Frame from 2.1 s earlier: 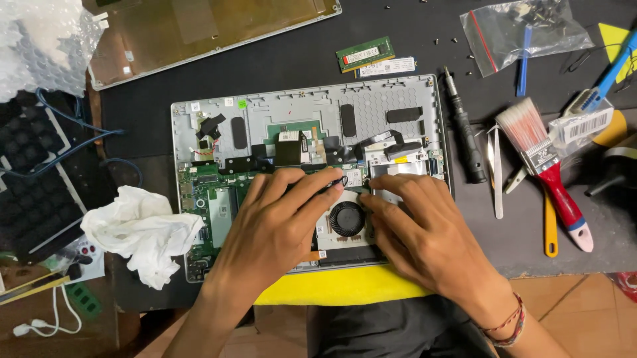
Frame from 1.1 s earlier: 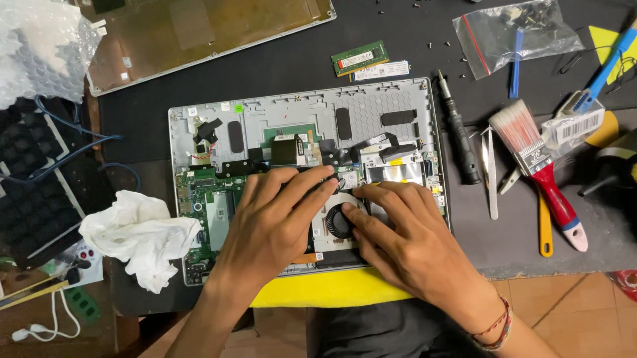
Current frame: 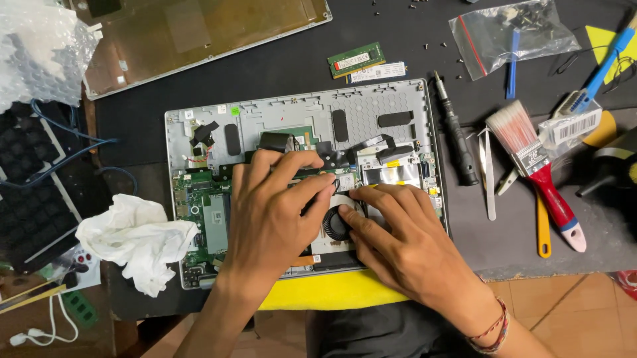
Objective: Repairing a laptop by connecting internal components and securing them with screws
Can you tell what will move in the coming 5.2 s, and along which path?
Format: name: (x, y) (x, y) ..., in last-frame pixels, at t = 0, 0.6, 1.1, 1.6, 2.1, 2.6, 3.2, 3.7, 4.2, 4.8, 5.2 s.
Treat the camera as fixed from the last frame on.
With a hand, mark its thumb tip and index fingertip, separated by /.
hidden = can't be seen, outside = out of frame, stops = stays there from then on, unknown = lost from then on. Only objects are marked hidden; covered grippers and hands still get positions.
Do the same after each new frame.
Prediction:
left hand: (327, 182)/(326, 185) (330, 183)/(329, 185) (322, 189)/(325, 180) (322, 184)/(327, 181) (310, 196)/(333, 181) (307, 195)/(330, 198) (296, 237)/(318, 222) (278, 263)/(308, 248) (298, 252)/(313, 243) (326, 256)/(344, 248) (410, 240)/(421, 235)
right hand: (352, 233)/(342, 206) (354, 232)/(344, 206) (355, 230)/(344, 205) (354, 233)/(344, 206) (355, 233)/(345, 206) (347, 244)/(345, 209) (356, 257)/(345, 211) (384, 243)/(366, 225) (386, 253)/(366, 242) (380, 253)/(385, 247) (432, 244)/(436, 236)

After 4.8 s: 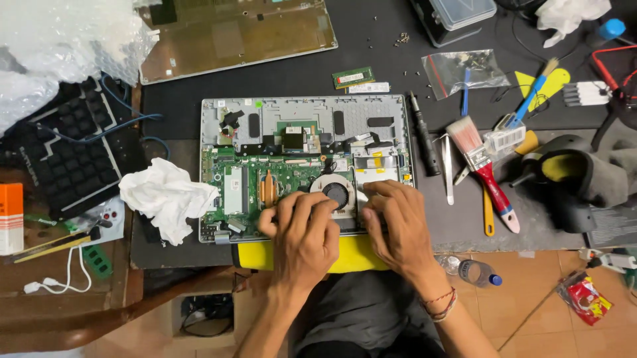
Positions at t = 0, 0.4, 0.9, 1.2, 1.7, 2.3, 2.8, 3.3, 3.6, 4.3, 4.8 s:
black precision screwdriver: (424, 136) (424, 136) (428, 129) (444, 116) (445, 91) (451, 93) (448, 98) (422, 124) (416, 127) (422, 123) (426, 125)
tiny black screw: (405, 74) (405, 74) (405, 74) (405, 74) hidden hidden (408, 59) (365, 117) (356, 126) (361, 125) (370, 126)
left hand: (322, 212)/(336, 206) (386, 195)/(394, 191) (418, 134)/(425, 122) (406, 97)/(415, 89) (411, 71)/(405, 70) (401, 74)/(404, 72) (404, 49)/(409, 49) (356, 99)/(364, 98) (351, 109)/(357, 112) (356, 112)/(362, 114) (368, 114)/(366, 117)
right hand: (364, 210)/(367, 209) (402, 200)/(405, 195) (427, 139)/(438, 119) (455, 116)/(456, 99) (453, 80)/(453, 76) (461, 81)/(459, 74) (456, 84)/(453, 79) (421, 114)/(421, 109) (416, 116)/(413, 113) (424, 111)/(420, 109) (426, 111)/(423, 110)

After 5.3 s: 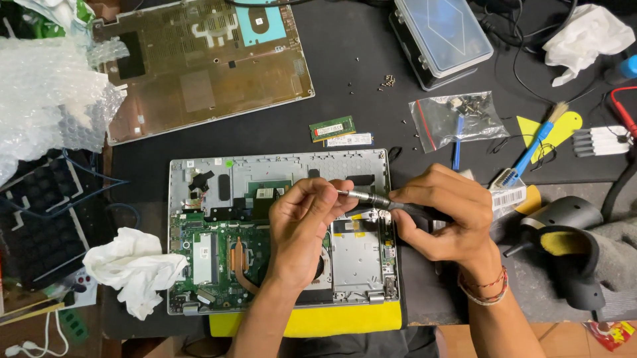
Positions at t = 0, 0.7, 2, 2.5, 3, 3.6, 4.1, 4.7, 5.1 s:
black precision screwdriver: (396, 206) (395, 206) (360, 300) (360, 312) (372, 315) (366, 322) (370, 322) (372, 322) (383, 302)
tiny black screw: (337, 191) (332, 191) (311, 291) (306, 301) (307, 302) (309, 305) (306, 307) (308, 308) (315, 298)
left hand: (329, 188)/(333, 189) (352, 212)/(328, 178) (305, 310)/(304, 301) (314, 295)/(297, 293) (299, 291)/(298, 298) (302, 292)/(302, 304) (307, 296)/(302, 298) (305, 306)/(304, 301) (301, 308)/(304, 307)
right hand: (388, 205)/(388, 202) (390, 207)/(390, 205) (359, 309)/(354, 296) (351, 317)/(357, 310) (363, 321)/(372, 313) (359, 325)/(360, 319) (361, 325)/(367, 323) (366, 326)/(371, 321) (387, 312)/(417, 280)

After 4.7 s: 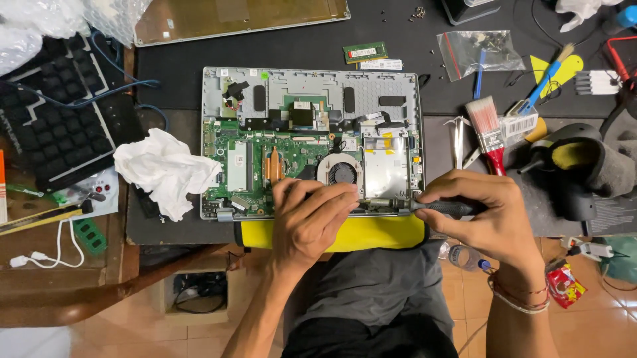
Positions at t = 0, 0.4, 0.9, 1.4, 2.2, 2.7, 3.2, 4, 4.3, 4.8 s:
black precision screwdriver: (423, 206) (426, 197) (423, 173) (427, 189) (405, 188) (399, 182) (401, 184) (395, 179) (402, 187) (399, 190)
tiny black screw: (358, 201) (358, 200) (363, 193) (363, 192) (360, 190) (361, 187) (355, 182) (351, 175) (354, 178) (354, 184)
left hand: (355, 199)/(354, 194) (353, 198)/(355, 197) (352, 200)/(348, 195) (355, 202)/(348, 185) (353, 198)/(346, 184) (345, 222)/(354, 173) (342, 217)/(351, 171) (328, 222)/(336, 169) stops
right hand: (417, 210)/(421, 205) (431, 205)/(460, 173) (415, 179)/(478, 146) (416, 198)/(488, 179) (394, 201)/(448, 183) (384, 196)/(430, 159) (385, 192)/(440, 180) (394, 191)/(436, 183) (385, 199)/(451, 197) (380, 198)/(418, 204)

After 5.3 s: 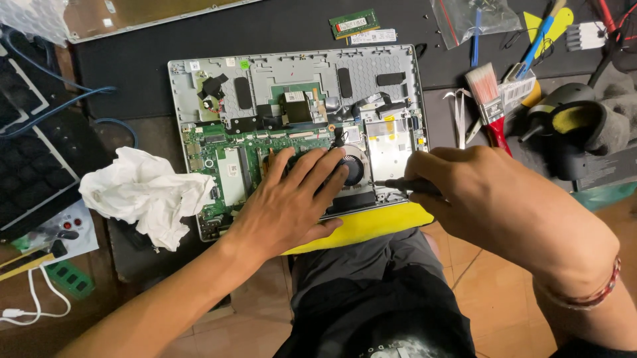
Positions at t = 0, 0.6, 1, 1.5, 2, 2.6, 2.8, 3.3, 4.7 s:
black precision screwdriver: (423, 186) (422, 186) (425, 185) (423, 185) (422, 188) (424, 187) (422, 189) (421, 187) (487, 131)
left hand: (342, 222)/(341, 168) (340, 222)/(342, 168) (341, 222)/(342, 168) (341, 222)/(342, 168) (342, 223)/(342, 168) (341, 222)/(343, 168) (341, 222)/(342, 168) (341, 222)/(342, 168) (401, 162)/(400, 150)
right hand: (419, 192)/(426, 189) (417, 191)/(437, 187) (400, 191)/(448, 191) (404, 193)/(437, 192) (410, 205)/(425, 193) (397, 194)/(445, 202) (405, 198)/(435, 194) (407, 188)/(436, 195) (491, 141)/(479, 135)

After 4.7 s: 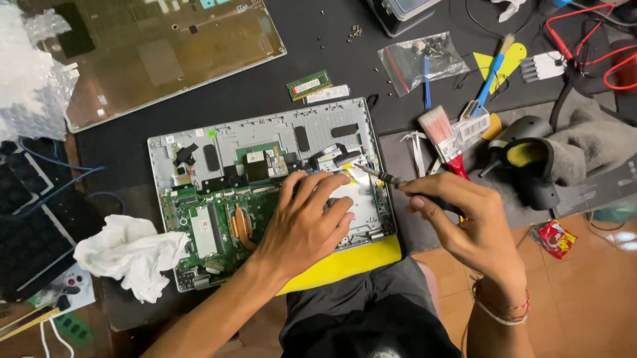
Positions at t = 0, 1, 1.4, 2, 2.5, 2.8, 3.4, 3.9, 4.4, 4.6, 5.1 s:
black precision screwdriver: (410, 188) (418, 102) (423, 104) (412, 192) (371, 284) (369, 289) (368, 276) (392, 223) (356, 192) (345, 187) (328, 205)
tiny black screw: (376, 70) (381, 73) (383, 74) (334, 160) (310, 238) (312, 235) (312, 238) (334, 189) (310, 176) (296, 179) (288, 200)
left hand: (348, 213)/(345, 204) (364, 69)/(373, 74) (374, 71)/(375, 78) (326, 169)/(333, 163) (301, 241)/(312, 237) (299, 244)/(312, 235) (300, 252)/(299, 212) (309, 233)/(307, 216) (299, 258)/(306, 227) (289, 247)/(304, 224) (297, 255)/(304, 240)
right hand: (414, 198)/(403, 192) (421, 124)/(412, 109) (425, 125)/(415, 110) (417, 200)/(404, 197) (376, 296)/(365, 295) (375, 301)/(365, 298) (376, 292)/(366, 284) (392, 238)/(392, 219) (354, 204)/(355, 185) (339, 197)/(347, 180) (320, 214)/(326, 200)

